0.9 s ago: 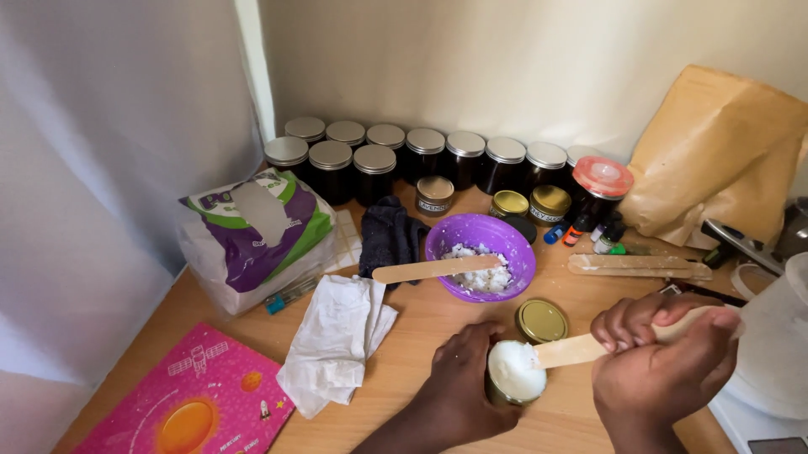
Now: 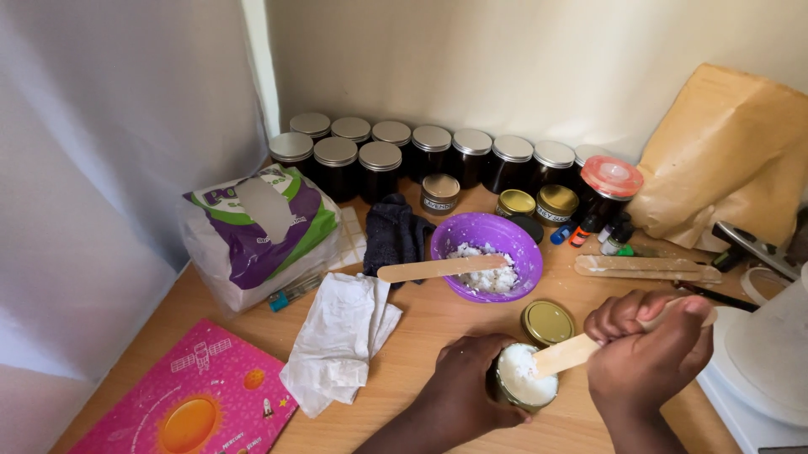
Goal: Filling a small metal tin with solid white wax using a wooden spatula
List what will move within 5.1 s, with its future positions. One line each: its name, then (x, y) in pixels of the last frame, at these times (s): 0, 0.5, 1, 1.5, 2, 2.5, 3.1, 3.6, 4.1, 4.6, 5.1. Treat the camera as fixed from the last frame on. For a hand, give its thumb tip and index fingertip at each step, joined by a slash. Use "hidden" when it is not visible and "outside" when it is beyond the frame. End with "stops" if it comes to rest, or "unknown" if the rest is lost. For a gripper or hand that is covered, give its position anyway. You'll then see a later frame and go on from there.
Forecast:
wooden spatula: (612, 338) (593, 339) (633, 349) (606, 354) (599, 333) (617, 357) (593, 358) (606, 346) (614, 357) (609, 357) (626, 350)
left hand: (528, 420)/(522, 351) (523, 416)/(529, 352) (538, 437)/(518, 344) (531, 428)/(522, 351) (530, 428)/(522, 352) (533, 430)/(517, 347) (523, 431)/(532, 352) (513, 417)/(498, 317) (540, 438)/(510, 330) (533, 428)/(510, 337) (523, 420)/(514, 324)
right hand: (696, 297)/(649, 323) (661, 292)/(639, 312) (704, 334)/(666, 345) (650, 333)/(624, 350) (667, 280)/(642, 306) (707, 349)/(654, 359) (667, 352)/(620, 362) (717, 299)/(658, 327) (693, 339)/(629, 353) (690, 338)/(627, 352) (720, 325)/(665, 342)

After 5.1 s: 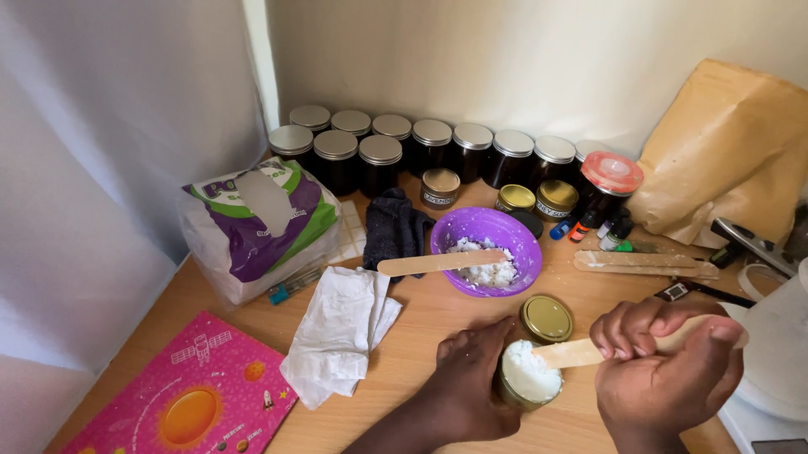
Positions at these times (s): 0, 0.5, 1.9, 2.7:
wooden spatula: (625, 344) (609, 350) (618, 333) (600, 362)
left hand: (521, 413)/(514, 318) (528, 425)/(528, 344) (515, 426)/(509, 310) (522, 431)/(531, 347)
right hand: (719, 320)/(663, 336) (672, 333)/(628, 352) (713, 272)/(663, 307) (652, 367)/(606, 364)

